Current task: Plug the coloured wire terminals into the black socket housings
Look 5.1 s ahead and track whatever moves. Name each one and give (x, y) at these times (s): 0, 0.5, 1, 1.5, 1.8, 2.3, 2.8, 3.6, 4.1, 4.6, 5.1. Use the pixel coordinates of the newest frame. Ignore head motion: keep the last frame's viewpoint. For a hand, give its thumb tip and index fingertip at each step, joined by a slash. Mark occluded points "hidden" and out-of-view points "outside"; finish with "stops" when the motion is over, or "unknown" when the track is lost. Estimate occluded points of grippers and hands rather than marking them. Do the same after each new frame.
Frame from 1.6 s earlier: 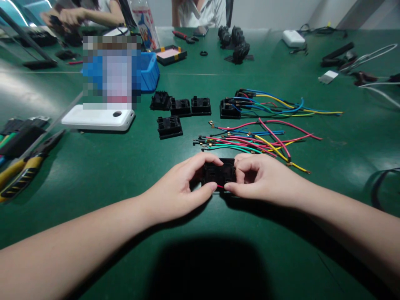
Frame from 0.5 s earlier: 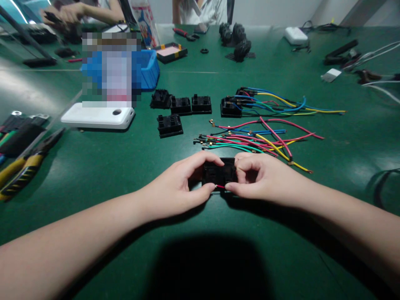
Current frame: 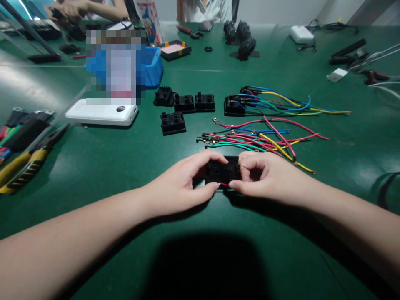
black socket housing: (223, 172) (223, 171) (222, 171) (223, 171) (223, 171) (220, 168) (219, 171) (216, 173) stops
bunch of coloured wires: (259, 141) (259, 141) (259, 141) (259, 141) (259, 141) (259, 141) (259, 141) (259, 141) (259, 141) (247, 134) (244, 134)
left hand: (218, 185)/(227, 166) (218, 185)/(226, 165) (219, 185)/(227, 165) (220, 185)/(227, 165) (221, 185)/(227, 167) (219, 181)/(224, 161) (218, 185)/(223, 163) (217, 183)/(218, 169) stops
right hand: (230, 188)/(253, 188) (229, 186)/(253, 188) (233, 187)/(248, 190) (231, 187)/(251, 190) (231, 186)/(250, 190) (228, 183)/(242, 185) (229, 187)/(240, 187) (237, 163)/(240, 175) (235, 162)/(241, 173) (242, 152)/(237, 153) (238, 153)/(230, 146)

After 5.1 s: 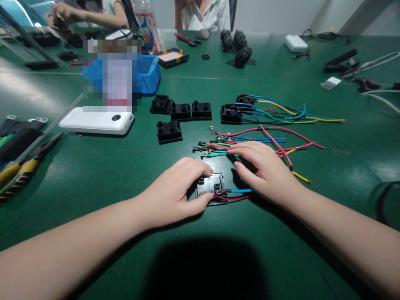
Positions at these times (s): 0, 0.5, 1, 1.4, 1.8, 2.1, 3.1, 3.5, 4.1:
bunch of coloured wires: (241, 142) (237, 147) (229, 150) (229, 151) (230, 152) (231, 152) (239, 147) (233, 146) (233, 148)
right hand: (235, 164)/(227, 156) (237, 165)/(230, 164) (236, 165)/(229, 162) (237, 164)/(229, 162) (241, 164)/(231, 163) (238, 166)/(230, 169) (243, 169)/(229, 170) (238, 166)/(228, 166) (238, 163)/(230, 163)

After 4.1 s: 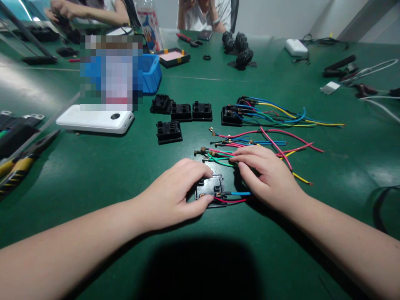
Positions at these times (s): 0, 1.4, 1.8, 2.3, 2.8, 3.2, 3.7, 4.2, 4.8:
long red wire with terminal: hidden (223, 151) (218, 157) (219, 161) (211, 159) (207, 162) (202, 173) (207, 174) (211, 169)
bunch of coloured wires: (233, 149) (242, 144) (247, 147) (246, 149) (244, 147) (244, 149) (246, 150) (246, 150) (252, 145)
left hand: (210, 196)/(213, 181) (210, 196)/(213, 180) (206, 191)/(221, 155) (195, 166)/(203, 147) (177, 149)/(180, 142) (169, 143)/(162, 134) (163, 146)/(159, 129) (167, 141)/(160, 133) (175, 144)/(166, 135)
right hand: (238, 165)/(229, 165) (242, 166)/(229, 156) (242, 177)/(224, 169) (239, 176)/(226, 168) (242, 168)/(232, 164) (242, 169)/(232, 167) (241, 170)/(234, 171) (234, 184)/(236, 190) (234, 167)/(240, 167)

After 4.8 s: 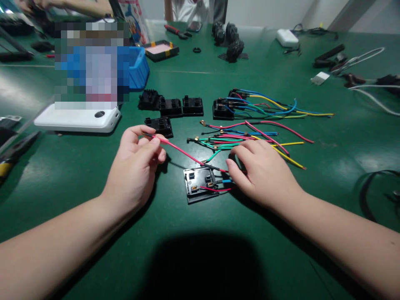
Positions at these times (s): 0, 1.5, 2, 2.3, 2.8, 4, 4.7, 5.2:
long red wire with terminal: (203, 164) (218, 160) (208, 169) (208, 169) (207, 170) (208, 173) (210, 171) (210, 169)
left hand: (163, 140)/(153, 132) (190, 160)/(187, 156) (196, 174)/(194, 173) (195, 171)/(195, 170) (193, 173)/(193, 173) (196, 176)/(195, 169) (196, 175)/(195, 173) (195, 174)/(195, 173)
right hand: (226, 161)/(233, 161) (225, 165)/(226, 167) (229, 180)/(207, 173) (229, 181)/(206, 173) (227, 185)/(206, 176) (226, 182)/(210, 177) (228, 181)/(211, 175) (230, 179)/(210, 173)

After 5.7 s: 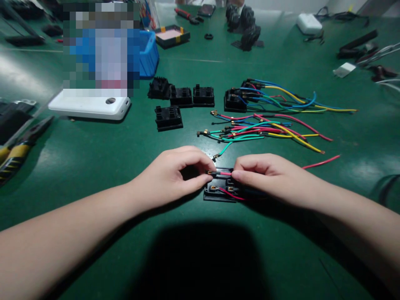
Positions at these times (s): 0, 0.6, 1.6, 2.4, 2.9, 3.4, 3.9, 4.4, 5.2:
long red wire with terminal: (228, 173) (236, 171) (229, 175) stops
right hand: (228, 179)/(251, 187) (240, 173)/(265, 183) (226, 181)/(246, 186) (230, 177)/(248, 187) (229, 178)/(247, 186) (228, 176)/(247, 186) (228, 177)/(248, 187) (229, 177)/(249, 187) (227, 178)/(254, 187)

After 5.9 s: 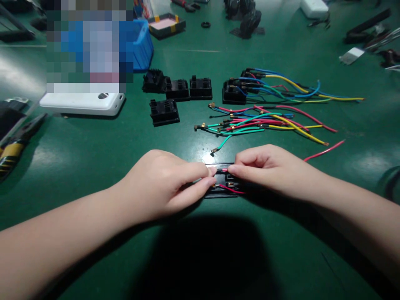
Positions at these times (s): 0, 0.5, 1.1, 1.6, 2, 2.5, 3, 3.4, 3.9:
black socket housing: (221, 182) (221, 182) (216, 180) (218, 158) (213, 160) (216, 166) (215, 168) (215, 165) (212, 163)
long red wire with terminal: (226, 171) (225, 171) (227, 170) (228, 170) (225, 172) (231, 179) (232, 178) (234, 176) (226, 171)
left hand: (211, 181)/(206, 184) (206, 165)/(209, 167) (208, 173)/(209, 171) (213, 175)/(216, 151) (207, 175)/(211, 158) (204, 179)/(212, 159) (205, 182)/(213, 162) (207, 180)/(213, 158) (205, 178)/(211, 156)
right hand: (226, 173)/(254, 182) (226, 173)/(253, 181) (224, 194)/(245, 185) (230, 173)/(238, 177) (230, 179)/(235, 180) (226, 180)/(240, 172) (228, 179)/(226, 160) (227, 177)/(225, 158) (228, 175)/(223, 155)

